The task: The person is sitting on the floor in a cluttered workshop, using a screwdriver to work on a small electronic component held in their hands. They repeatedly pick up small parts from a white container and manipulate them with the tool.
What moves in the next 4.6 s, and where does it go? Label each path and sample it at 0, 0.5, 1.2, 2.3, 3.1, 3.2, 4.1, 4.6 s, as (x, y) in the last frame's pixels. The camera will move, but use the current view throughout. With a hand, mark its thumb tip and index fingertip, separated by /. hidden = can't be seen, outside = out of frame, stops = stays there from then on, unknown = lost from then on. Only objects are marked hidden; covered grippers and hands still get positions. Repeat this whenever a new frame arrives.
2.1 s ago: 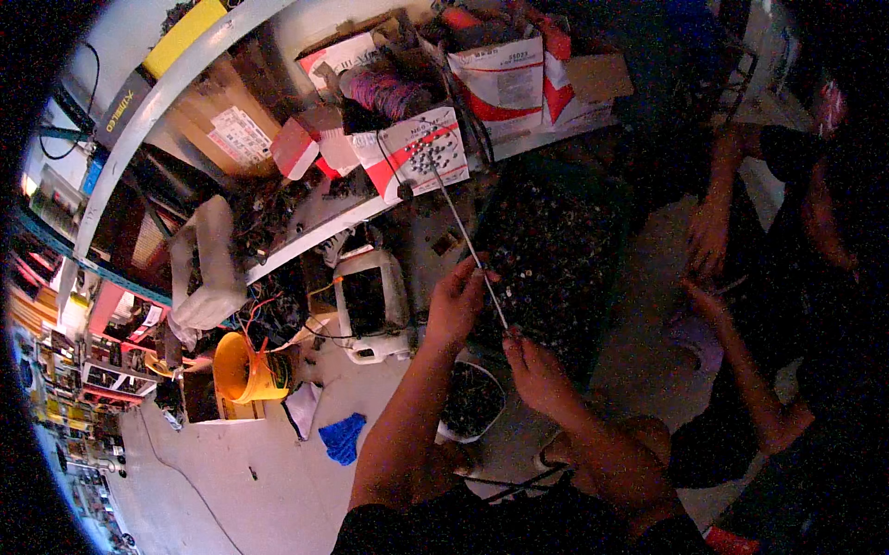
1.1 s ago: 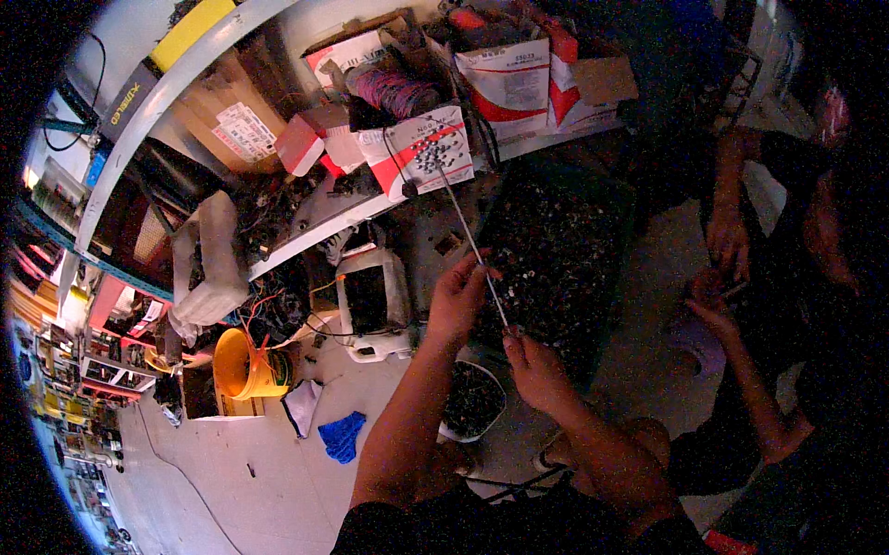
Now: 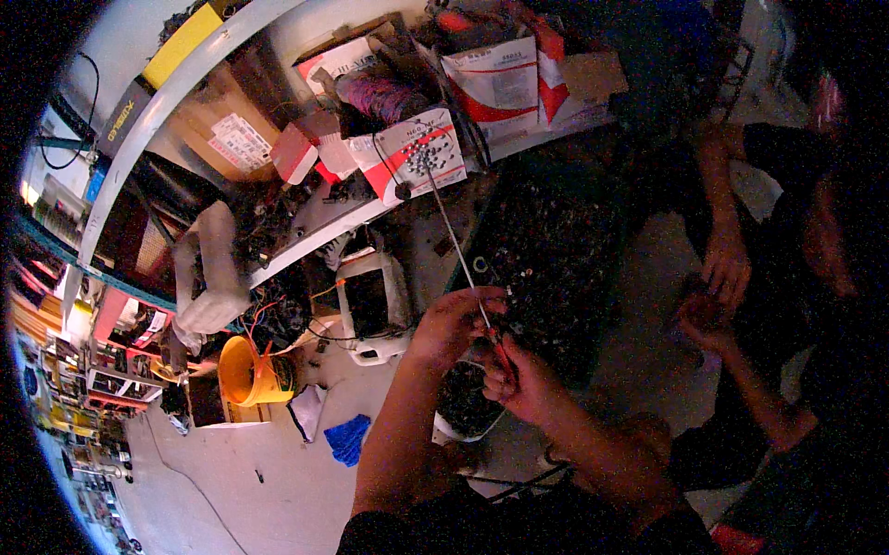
long red-handled screwdriver: (469, 277) (476, 276) (479, 275) stops
left hand: (480, 292)/(499, 292) (482, 292)/(498, 297) (495, 287)/(492, 304) stops
right hand: (512, 332)/(484, 351) (505, 339)/(503, 334) (514, 343)/(507, 343) (530, 335)/(515, 343) (533, 327)/(519, 334) (537, 327)/(520, 336) (530, 330)/(512, 337) (530, 333)/(512, 346)

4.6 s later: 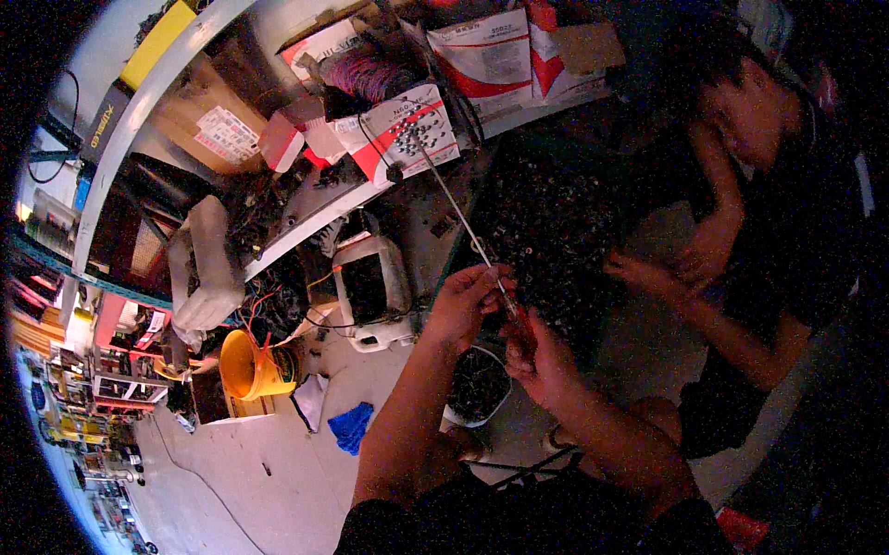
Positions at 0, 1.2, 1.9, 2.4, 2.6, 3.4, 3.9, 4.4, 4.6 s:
long red-handled screwdriver: (479, 250) (482, 244) (489, 239) (465, 256) (453, 269) (458, 291) (463, 288) (449, 294) (449, 298)
left hand: (496, 268)/(506, 276) (497, 268)/(504, 271) (457, 267)/(461, 266) (406, 272)/(416, 264) (368, 262)/(378, 249) (322, 260)/(329, 246) stops
right hand: (531, 315)/(512, 329) (535, 310)/(514, 323) (545, 302)/(526, 312) (550, 309)/(540, 324) (552, 309)/(548, 321) (570, 304)/(565, 313) (576, 301)/(571, 313) (553, 323)/(557, 317) (546, 335)/(550, 323)

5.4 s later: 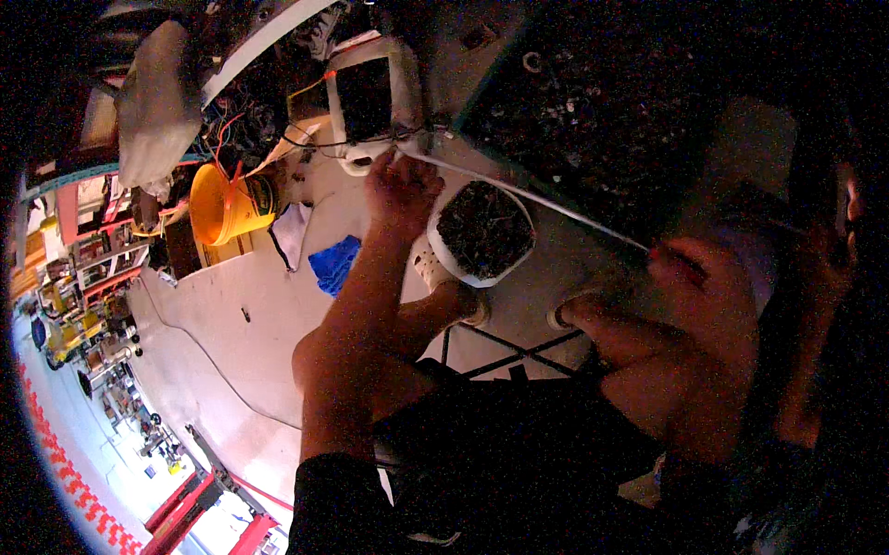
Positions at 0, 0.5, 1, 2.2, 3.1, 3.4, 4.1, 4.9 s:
long red-handled screwdriver: (549, 204) (541, 249) (532, 235) (539, 246) (521, 246) (515, 245) (527, 249) (523, 227)
left hand: (387, 149)/(402, 169) (460, 205)/(466, 208) (469, 206)/(466, 202) (477, 192)/(482, 193) (460, 225)/(458, 220) (458, 215)/(457, 211) (482, 203)/(477, 197) (477, 211)/(471, 205)
right hand: (655, 266)/(661, 247) (575, 300)/(595, 288) (567, 270)/(580, 264) (582, 276)/(594, 270) (551, 290)/(556, 282) (542, 276)/(549, 267) (548, 291)/(572, 284) (555, 251)/(560, 246)

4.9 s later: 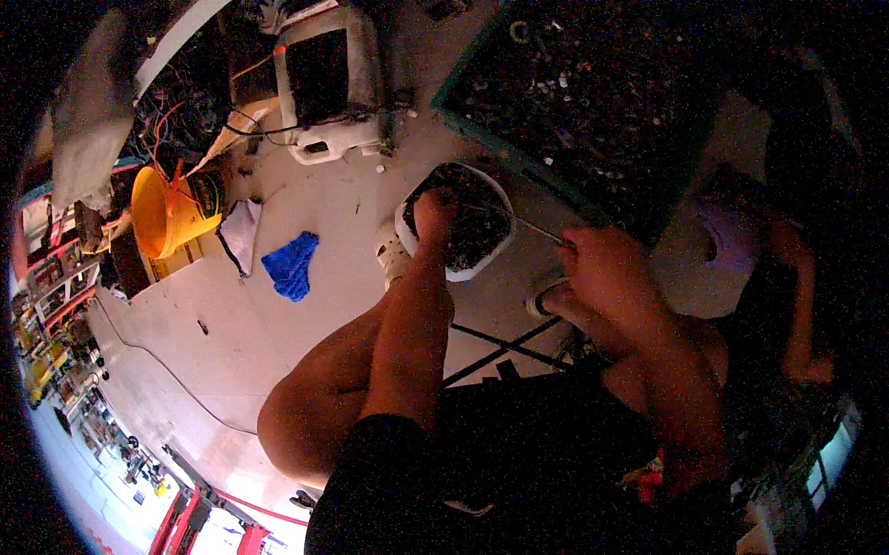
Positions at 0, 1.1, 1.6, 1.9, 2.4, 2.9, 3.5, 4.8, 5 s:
long red-handled screwdriver: (525, 223) (535, 237) (535, 277) (532, 264) (536, 270) (540, 263) (541, 263) (556, 243) (552, 251)
left hand: (453, 198)/(445, 191) (433, 193)/(433, 183) (412, 189)/(416, 185) (423, 197)/(428, 194) (454, 216)/(454, 204) (448, 224)/(451, 208) (450, 228)/(453, 214) (488, 202)/(476, 202) (494, 200)/(483, 196)
right hand: (564, 252)/(567, 245) (589, 272)/(592, 264) (588, 299)/(597, 290) (583, 294)/(591, 284) (564, 306)/(591, 298) (584, 295)/(598, 285) (591, 293)/(599, 281) (599, 283)/(608, 274) (590, 310)/(591, 295)

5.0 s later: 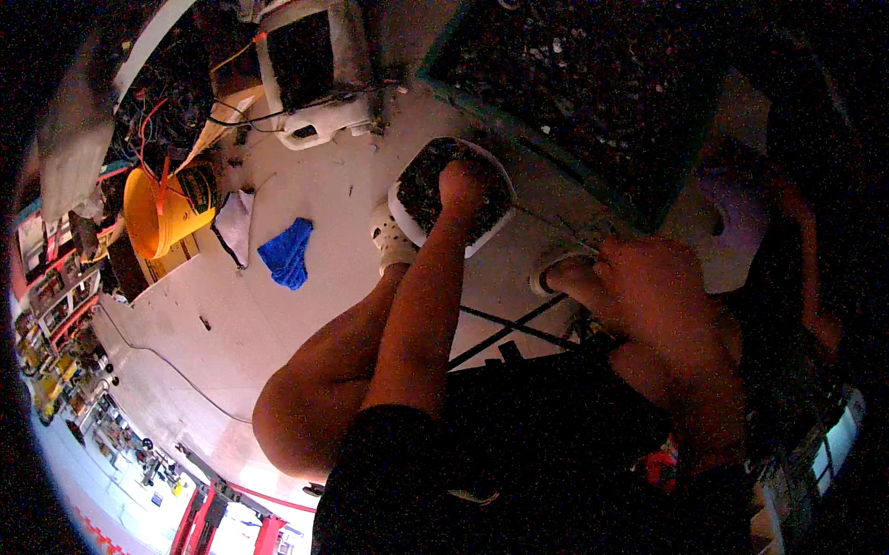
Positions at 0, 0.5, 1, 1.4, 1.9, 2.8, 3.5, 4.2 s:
long red-handled screwdriver: (553, 225) (548, 234) (545, 235) (550, 237) (544, 197) (555, 217) (561, 223) (576, 237)
left hand: (491, 175)/(479, 171) (489, 186)/(487, 185) (502, 194)/(497, 194) (498, 195)/(494, 189) (448, 173)/(449, 168) (481, 174)/(473, 173) (478, 180)/(467, 177) (464, 178)/(463, 171)
right hand: (597, 287)/(598, 270) (595, 298)/(567, 278) (607, 290)/(586, 277) (589, 288)/(601, 272) (565, 276)/(599, 244) (587, 274)/(613, 264) (592, 278)/(610, 274) (626, 271)/(626, 264)

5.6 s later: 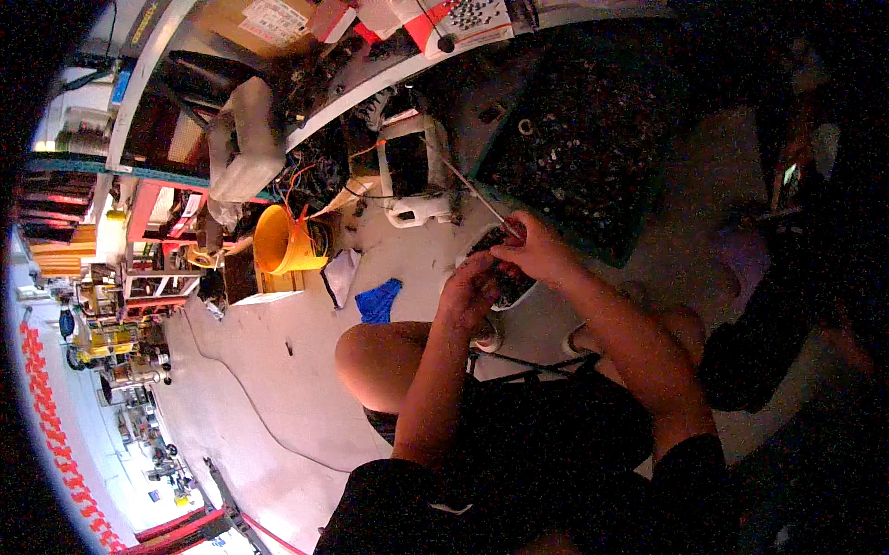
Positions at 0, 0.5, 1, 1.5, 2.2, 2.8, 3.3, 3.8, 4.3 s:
long red-handled screwdriver: (475, 193) (452, 178) (479, 143) (525, 166) (517, 165) (510, 160) (496, 171) (516, 135) (531, 118)
left hand: (484, 261)/(491, 255) (433, 253)/(443, 245) (425, 158)/(435, 150) (433, 103)/(446, 104) (377, 117)/(387, 109) (385, 111)/(396, 102) (401, 88)/(428, 85) (503, 105)/(522, 110) (530, 119)/(544, 121)
right hand: (497, 248)/(505, 223) (497, 240)/(501, 215) (545, 211)/(548, 194) (607, 226)/(606, 207) (614, 225)/(617, 213) (612, 225)/(618, 218) (561, 256)/(561, 269) (556, 224)/(550, 244) (555, 201)/(559, 197)

